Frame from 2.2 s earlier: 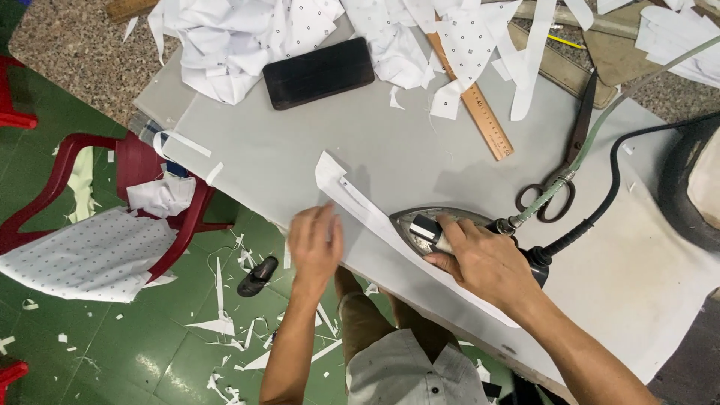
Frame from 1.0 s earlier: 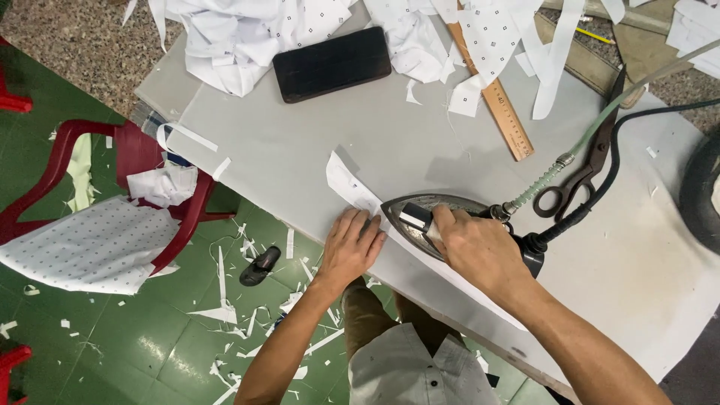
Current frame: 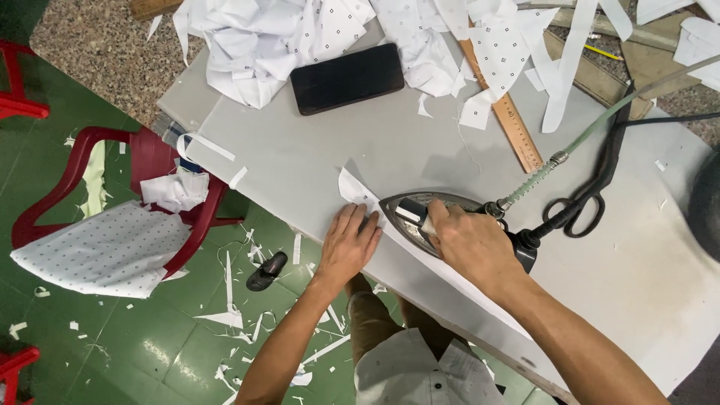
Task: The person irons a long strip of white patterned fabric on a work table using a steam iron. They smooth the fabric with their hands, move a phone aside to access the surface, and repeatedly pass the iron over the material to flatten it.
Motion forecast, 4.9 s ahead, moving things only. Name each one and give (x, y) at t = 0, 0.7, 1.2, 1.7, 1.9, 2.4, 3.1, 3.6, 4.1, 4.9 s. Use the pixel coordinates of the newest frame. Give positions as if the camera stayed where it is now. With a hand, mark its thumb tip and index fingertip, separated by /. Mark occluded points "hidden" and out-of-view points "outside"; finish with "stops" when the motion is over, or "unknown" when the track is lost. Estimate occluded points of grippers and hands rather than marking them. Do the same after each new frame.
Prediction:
steam iron: (456, 230) (443, 218) (440, 220) (433, 210) (430, 213) (430, 209) (409, 187) (393, 181) (384, 183) (386, 180)
left hand: (380, 228)/(379, 213) (374, 224)/(371, 204) (362, 201)/(363, 183) (363, 213)/(360, 192) (364, 212)/(360, 194) (362, 207)/(353, 184) (357, 221)/(351, 190) (352, 224)/(342, 194) (250, 172)/(241, 152) (328, 123)/(331, 92)
right hand: (442, 235)/(445, 227) (429, 219)/(433, 209) (431, 223)/(430, 215) (422, 213)/(426, 201) (418, 215)/(420, 203) (414, 214)/(422, 198) (373, 196)/(398, 170) (365, 188)/(381, 167) (353, 188)/(371, 167) (350, 186)/(371, 169)

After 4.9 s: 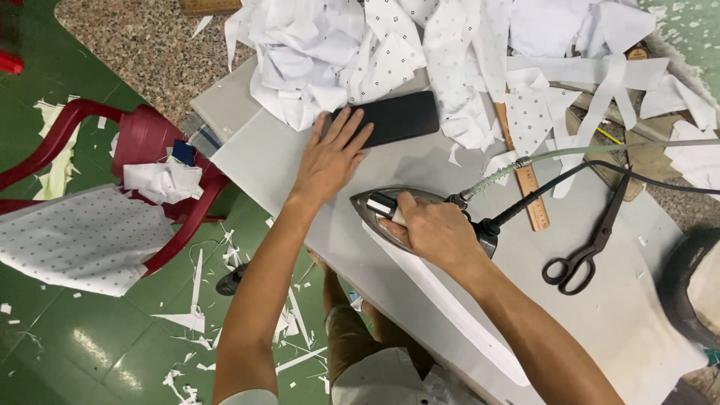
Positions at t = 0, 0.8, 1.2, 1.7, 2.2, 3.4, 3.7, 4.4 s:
steam iron: (422, 222) (422, 220) (430, 234) (517, 328) (502, 308) (483, 287) (477, 281) (505, 322)
black phone-like block: (382, 120) (308, 146) (327, 165) (400, 236) (368, 189) (361, 182) (331, 149) (391, 221)
left hand: (364, 153)/(374, 125) (312, 174)/(298, 138) (320, 193)/(321, 155) (386, 253)/(415, 240) (423, 306)/(430, 289) (359, 203)/(366, 169) (334, 172)/(313, 145) (379, 245)/(375, 213)
right hand: (387, 222)/(406, 207) (383, 223)/(404, 212) (390, 234)/(410, 225) (496, 332)/(513, 314) (485, 313)/(498, 292) (458, 292)/(475, 266) (454, 280)/(470, 261) (482, 332)/(500, 314)

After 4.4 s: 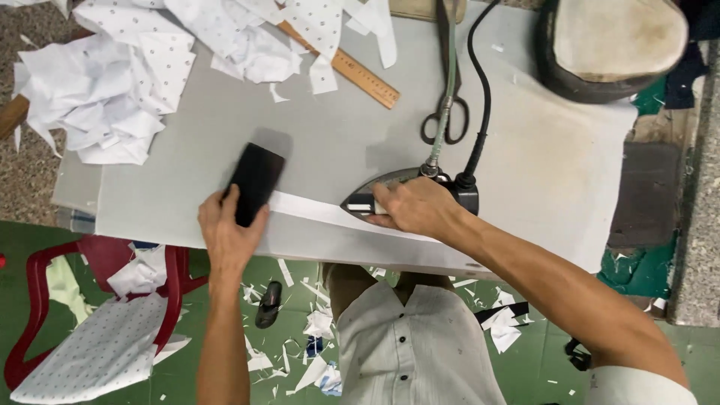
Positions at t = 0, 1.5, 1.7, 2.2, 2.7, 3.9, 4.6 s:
steam iron: (413, 200) (642, 195) (643, 185) stops
black phone-like block: (253, 183) (536, 128) stops
white collar band strip: (366, 225) (383, 221) (388, 222) (325, 205) (131, 252) hidden hidden
left hand: (265, 209)/(236, 186) (437, 219)/(412, 190) (431, 232)/(372, 206) (262, 239)/(267, 227) outside/(10, 322) (376, 133)/(358, 101) (347, 137)/(337, 116)
right hand: (372, 222)/(384, 197) (687, 227)/outside (590, 214)/(644, 196) (370, 232)/(375, 200) (53, 321)/(1, 282) (459, 112)/(485, 86) (311, 82)/(312, 57)

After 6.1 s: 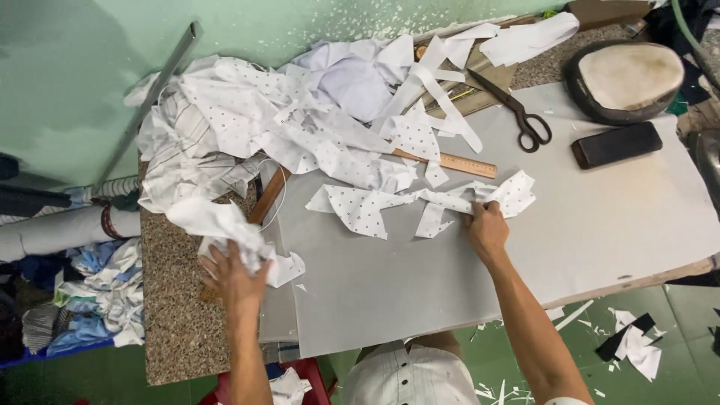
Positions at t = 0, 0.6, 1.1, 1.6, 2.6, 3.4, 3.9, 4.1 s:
long white patterned fabric: (292, 129) (292, 129) (414, 171) (482, 171) (481, 264) (389, 185) (412, 252) (409, 270)
small patterned fabric scrap: (433, 202) (387, 178) (378, 182) stops
crumpled bunch of white fabric scraps: (231, 236) (239, 268) (255, 262) (255, 262) (255, 262) (255, 262) hidden hidden
left hand: (270, 262)/(230, 241) (204, 327)/(180, 327) (351, 259)/(310, 248) (481, 229)/(466, 204) (351, 250)/(346, 243) (165, 215)/(152, 224) (310, 324)/(308, 299) (383, 293)/(377, 282)
right hand: (467, 216)/(475, 205) (353, 202)/(357, 184) (590, 218)/(583, 203) (598, 221)/(600, 210) outside/(714, 272) (675, 141)/(668, 120) (634, 243)/(612, 220) (606, 232)/(609, 214)

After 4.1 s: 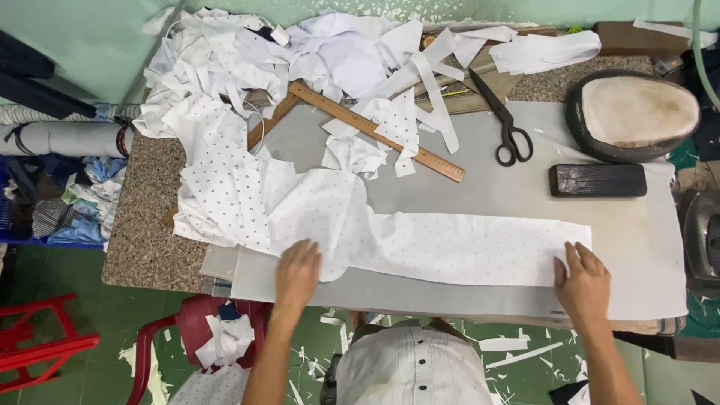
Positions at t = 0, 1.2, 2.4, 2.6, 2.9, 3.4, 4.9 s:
steam iron: (703, 242) (703, 242) (699, 243) (713, 249) (565, 244) (327, 246) (549, 274)
black phone-like block: (597, 180) (597, 180) (572, 243) (454, 237) (301, 232) (264, 240) (327, 236)
left hand: (319, 255)/(318, 244) (385, 249)/(380, 223) (578, 264)/(580, 234) (467, 259)/(455, 232) (318, 248)/(295, 229) (252, 247)/(250, 238) (335, 255)/(327, 231)
right hand: (557, 259)/(566, 243) (397, 258)/(406, 236) outside outside (549, 231)/(575, 230) (273, 240)/(294, 235) (572, 237)/(589, 254)

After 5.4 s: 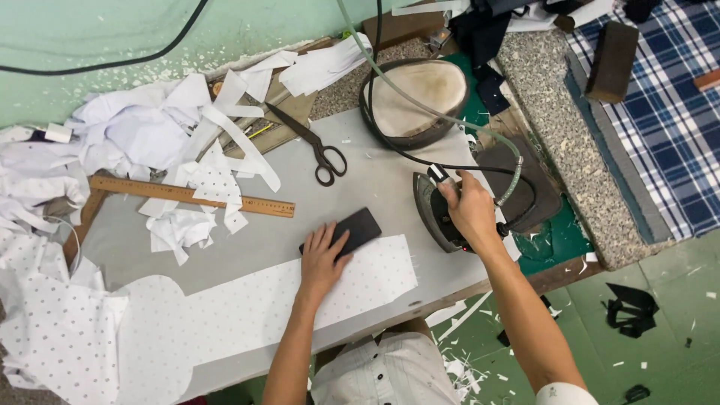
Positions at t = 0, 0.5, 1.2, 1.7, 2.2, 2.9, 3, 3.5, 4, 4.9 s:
steam iron: (452, 211) (468, 202) (475, 202) stops
black phone-like block: (343, 236) (329, 206) stops
plain white interfacing strip: hidden hidden (192, 134) (182, 169) (98, 226) (292, 321) (291, 309) (288, 291) (285, 283) (285, 283)
left hand: (352, 253)/(349, 231) (318, 235)/(301, 210) (175, 250)/(152, 247) (175, 252)/(143, 248) (208, 280)/(201, 254) (215, 336)/(216, 330) (214, 333)/(216, 326) (227, 331)/(209, 333) (267, 328)/(242, 308) (259, 328)/(236, 312)
right hand: (440, 186)/(459, 174) (412, 239)/(417, 207) (208, 164)/(197, 157) (196, 148)/(201, 148) (187, 211)/(178, 222) (379, 296)/(376, 282) (379, 278)/(384, 259) (371, 275)/(382, 264) (398, 274)/(396, 253) (357, 290)/(361, 268)

